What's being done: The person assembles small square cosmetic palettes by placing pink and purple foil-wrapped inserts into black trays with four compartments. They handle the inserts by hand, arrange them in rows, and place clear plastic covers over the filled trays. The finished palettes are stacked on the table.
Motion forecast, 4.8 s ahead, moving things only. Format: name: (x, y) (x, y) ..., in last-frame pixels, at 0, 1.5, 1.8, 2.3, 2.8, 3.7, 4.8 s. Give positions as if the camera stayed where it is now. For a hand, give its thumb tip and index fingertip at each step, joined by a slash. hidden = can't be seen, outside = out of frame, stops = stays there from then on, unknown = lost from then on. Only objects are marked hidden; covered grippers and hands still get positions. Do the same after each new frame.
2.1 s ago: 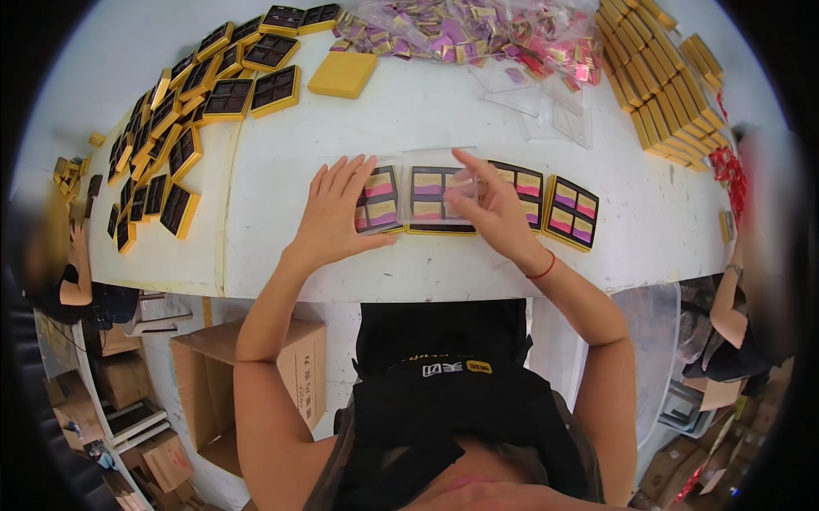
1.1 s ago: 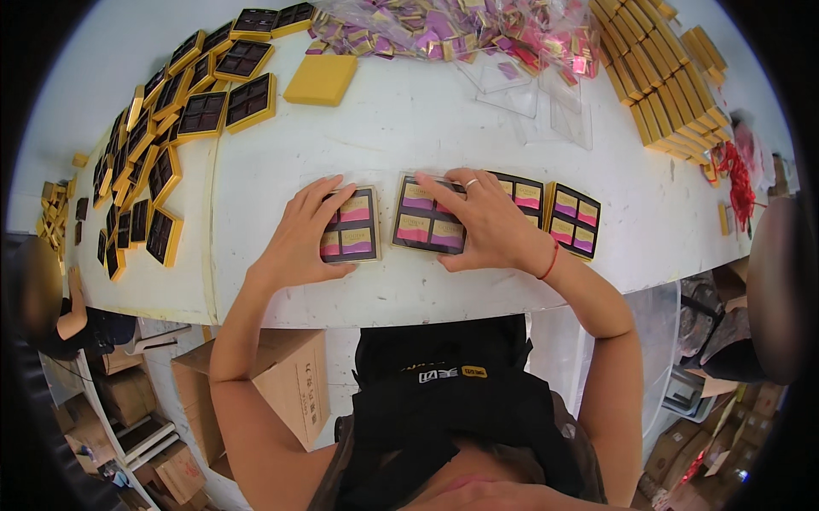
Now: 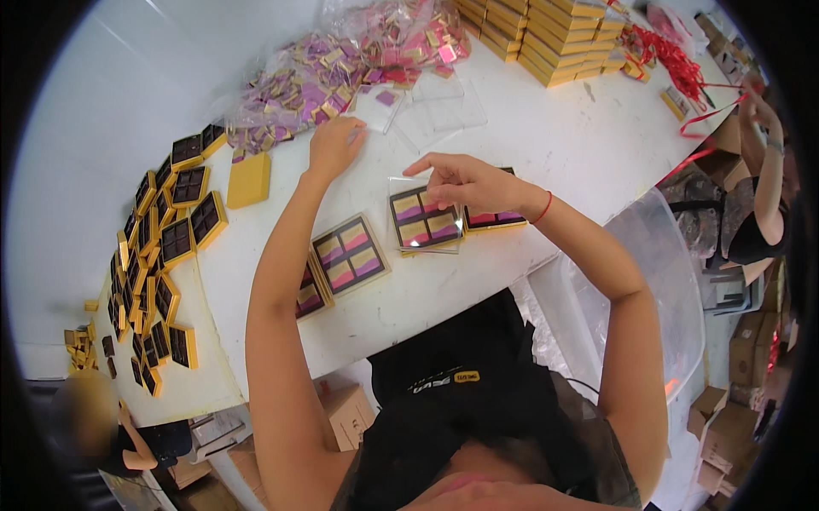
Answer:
filled yellow palette tray: (425, 218) (425, 218) (425, 218) (423, 220) (428, 220) (415, 236) (421, 227)
filled yellow palette tray: (494, 202) (494, 202) (494, 202) (480, 201) (487, 187) (412, 219) (420, 217)
clear plastic cover: (372, 111) (366, 161) (444, 191) (479, 200) (487, 185) (412, 218) (420, 216)
left hand: (365, 137)/(358, 126) (331, 163)/(349, 165) (426, 199)/(432, 185) (422, 257)/(424, 185) (434, 259)/(428, 187) (422, 276)/(380, 190) (354, 319)/(324, 232)
right hand: (430, 189)/(406, 173) (440, 271)/(427, 196) (448, 236)/(438, 148) (493, 232)/(458, 177) (495, 220)/(464, 164) (430, 254)/(388, 187) (429, 228)/(431, 167)

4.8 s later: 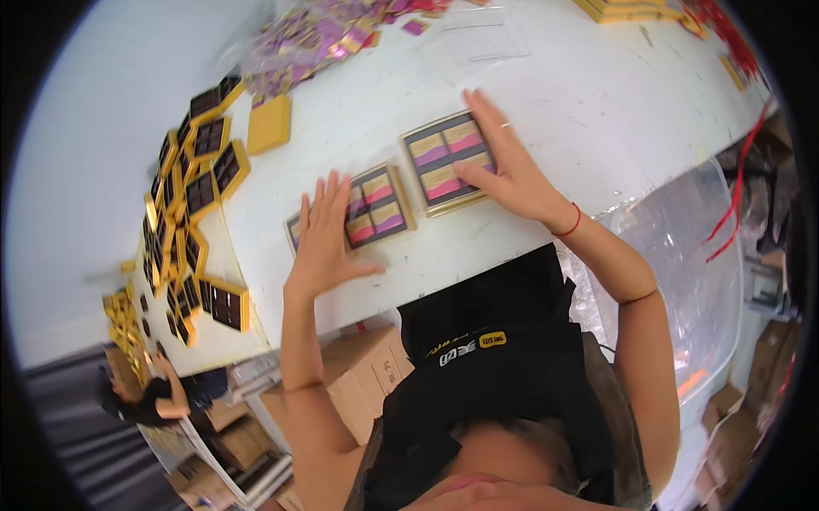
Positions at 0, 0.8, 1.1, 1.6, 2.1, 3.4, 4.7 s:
filled yellow palette tray: (299, 233) (332, 234) (338, 283) (477, 170) (528, 150) hidden hidden
filled yellow palette tray: (372, 207) (322, 225) (325, 277) (439, 155) (492, 136) hidden hidden
filled yellow palette tray: (453, 170) (448, 168) (442, 170) (462, 166) (483, 162) hidden hidden
filled yellow palette tray: (450, 160) (451, 158) (449, 160) (480, 158) (511, 157) hidden hidden
clear plastic cover: (372, 206) (322, 225) (325, 277) (439, 155) (492, 134) hidden hidden
left hand: (380, 270)/(343, 179) (347, 258)/(303, 177) (332, 322)/(310, 239) (443, 217)/(425, 91) (443, 143)/(472, 131) (590, 148)/(602, 126) (292, 144)/(255, 139)
right hand: (461, 173)/(462, 102) (476, 173)/(481, 124) (474, 175)/(477, 124) (519, 161)/(503, 116) (516, 182)/(535, 126) unknown

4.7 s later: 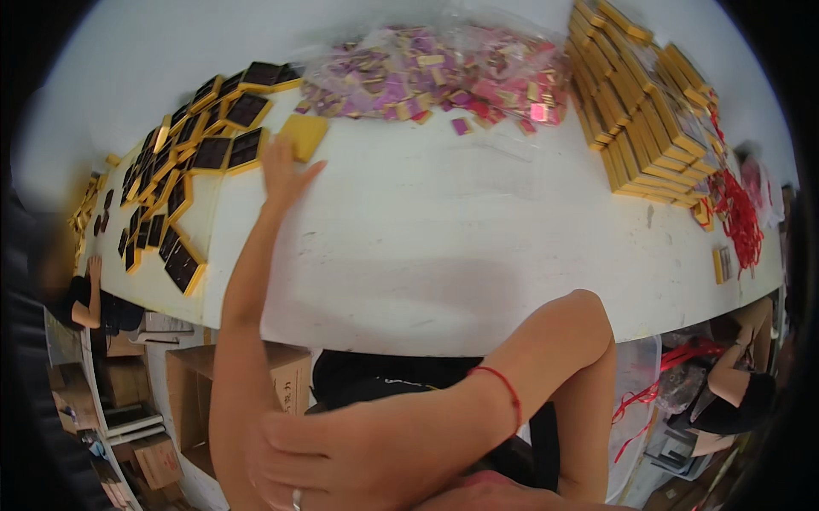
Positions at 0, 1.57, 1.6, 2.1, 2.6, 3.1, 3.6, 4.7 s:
yellow tray with black compartments: (302, 137) (462, 253) (465, 253) (477, 239) (456, 266) (423, 276) stops
yellow tray with black compartments: (184, 267) (360, 258) (368, 258) (383, 248) (371, 264) (362, 270) stops
yellow tray with black compartments: hidden (177, 244) (177, 244) (177, 244) (177, 244) (177, 244) (260, 247) (295, 266)
yellow tray with black compartments: (247, 149) (247, 149) (247, 149) (247, 149) (247, 149) (247, 149) (247, 149) (506, 288)
left hand: (316, 161)/(290, 137) (339, 290)/(336, 233) (336, 289)/(331, 227) (365, 289)/(368, 262) (353, 301)/(342, 290) (200, 241)/(168, 235) (282, 269)/(243, 239) (295, 273)/(265, 258)
right hand: (295, 480)/(290, 473) (482, 288)/(462, 248) (485, 289)/(466, 248) (478, 283)/(502, 249) (463, 307)/(482, 264) (484, 296)/(494, 244) (266, 176)/(255, 138) (513, 327)/(516, 275)

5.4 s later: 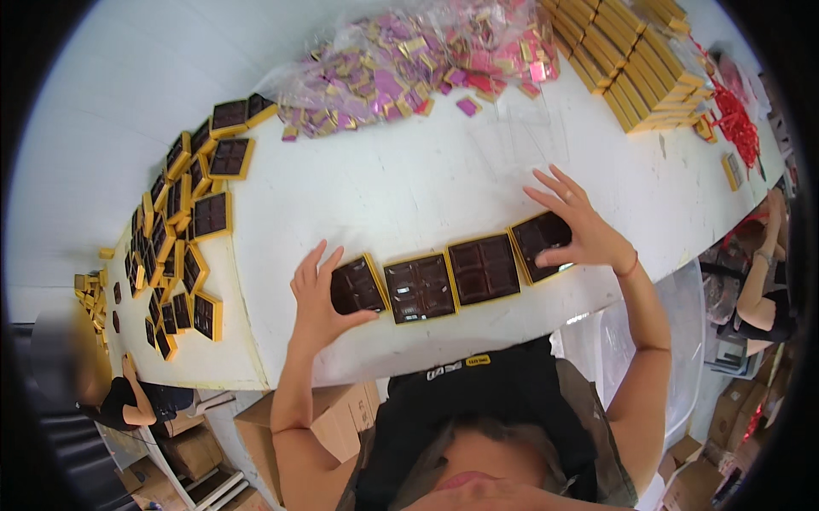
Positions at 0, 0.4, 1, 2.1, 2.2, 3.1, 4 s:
plastic bag of purple inserts: (362, 77) (354, 66) (347, 71) (366, 70) (354, 70) (342, 70) (346, 79)
left hand: (370, 310)/(340, 251) (346, 106)/(329, 86) (300, 66)/(294, 63) (323, 44)/(328, 31) (338, 13)/(343, 0) (360, 91)/(353, 90) (307, 137)/(306, 134)
right hand: (540, 260)/(528, 194) (420, 83)/(404, 54) (344, 116)/(342, 113) (304, 160)/(320, 124) (308, 135)/(317, 111) (365, 94)/(375, 86) (415, 49)/(421, 43)

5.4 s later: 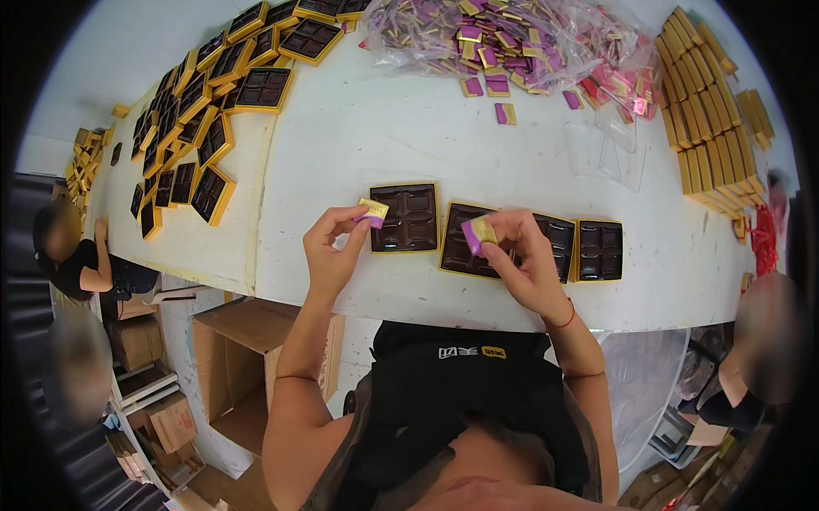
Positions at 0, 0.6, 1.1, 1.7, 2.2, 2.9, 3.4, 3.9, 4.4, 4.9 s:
yellow tray with black compartments: (403, 217) (403, 217) (403, 217) (411, 230) (415, 230) stops
purple and gold foil insert: (371, 212) (379, 204) (393, 207) (398, 217) stops
purple and gold foil insert: (479, 234) (427, 228) (416, 236) (419, 246) (427, 249) stops
purple and gold foil insert: (471, 87) (471, 87) (471, 87) (471, 87) (471, 87) (462, 96) (458, 209) (465, 236) (473, 229) (472, 233)
purple and gold foil insert: (505, 114) (505, 114) (505, 114) (505, 114) (505, 114) (507, 180) (500, 265) (489, 263) (487, 263) (494, 268)
left hand: (365, 224)/(363, 207) (376, 204)/(372, 194) (383, 207)/(383, 195) (397, 254)/(396, 206) (408, 247)/(402, 200) (464, 103)/(464, 89) (453, 214)/(469, 175) (456, 242)/(459, 220) (455, 235)/(468, 216) (472, 194)/(474, 167)
right hand: (487, 251)/(481, 229) (436, 230)/(434, 215) (426, 236)/(426, 229) (428, 290)/(424, 260) (442, 261)/(428, 230) (518, 184)/(518, 178) (513, 272)/(508, 255) (503, 267)/(498, 251) (498, 283)/(493, 261) (511, 241)/(505, 218)

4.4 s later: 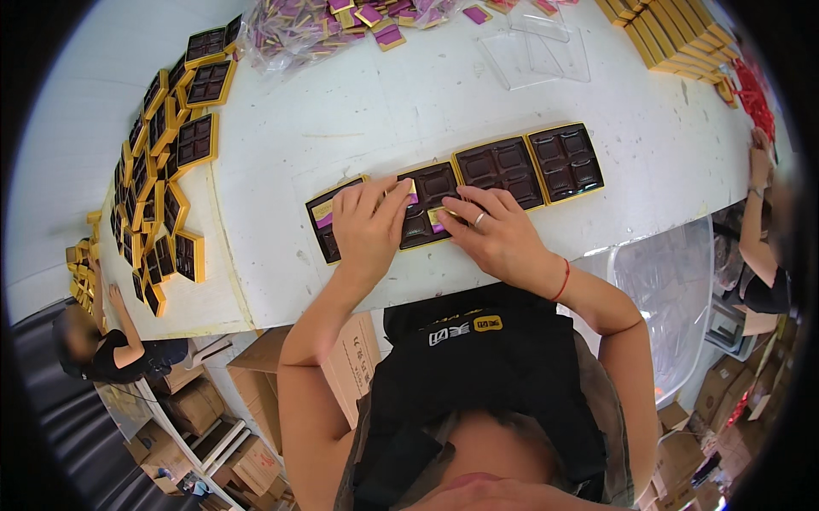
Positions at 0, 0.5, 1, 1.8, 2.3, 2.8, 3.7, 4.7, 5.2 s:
purple and gold foil insert: hidden hidden (382, 56) (471, 172) (483, 168) (484, 161) (476, 158) stops
purple and gold foil insert: hidden hidden (401, 63) (542, 209) (515, 186) (511, 186) (513, 184) (513, 184) hidden
purple and gold foil insert: hidden hidden hidden hidden hidden hidden (393, 52) (540, 147) (552, 146)
purple and gold foil insert: hidden hidden hidden hidden hidden hidden hidden (613, 190) (588, 170)
left hand: (402, 204)/(404, 180) (398, 157)/(389, 129) (384, 67)/(385, 53) (464, 185)/(477, 151) (470, 196)/(479, 167) (478, 194)/(481, 159) (384, 55)/(385, 41) (530, 148)/(520, 141) (545, 204)/(557, 140)
right hand: (463, 236)/(446, 216) (455, 188)/(435, 168) (410, 76)/(414, 73) (545, 218)/(540, 215) (531, 201)/(513, 181) (521, 230)/(513, 191) (421, 26)/(419, 22) (616, 182)/(608, 143) (579, 174)/(582, 150)

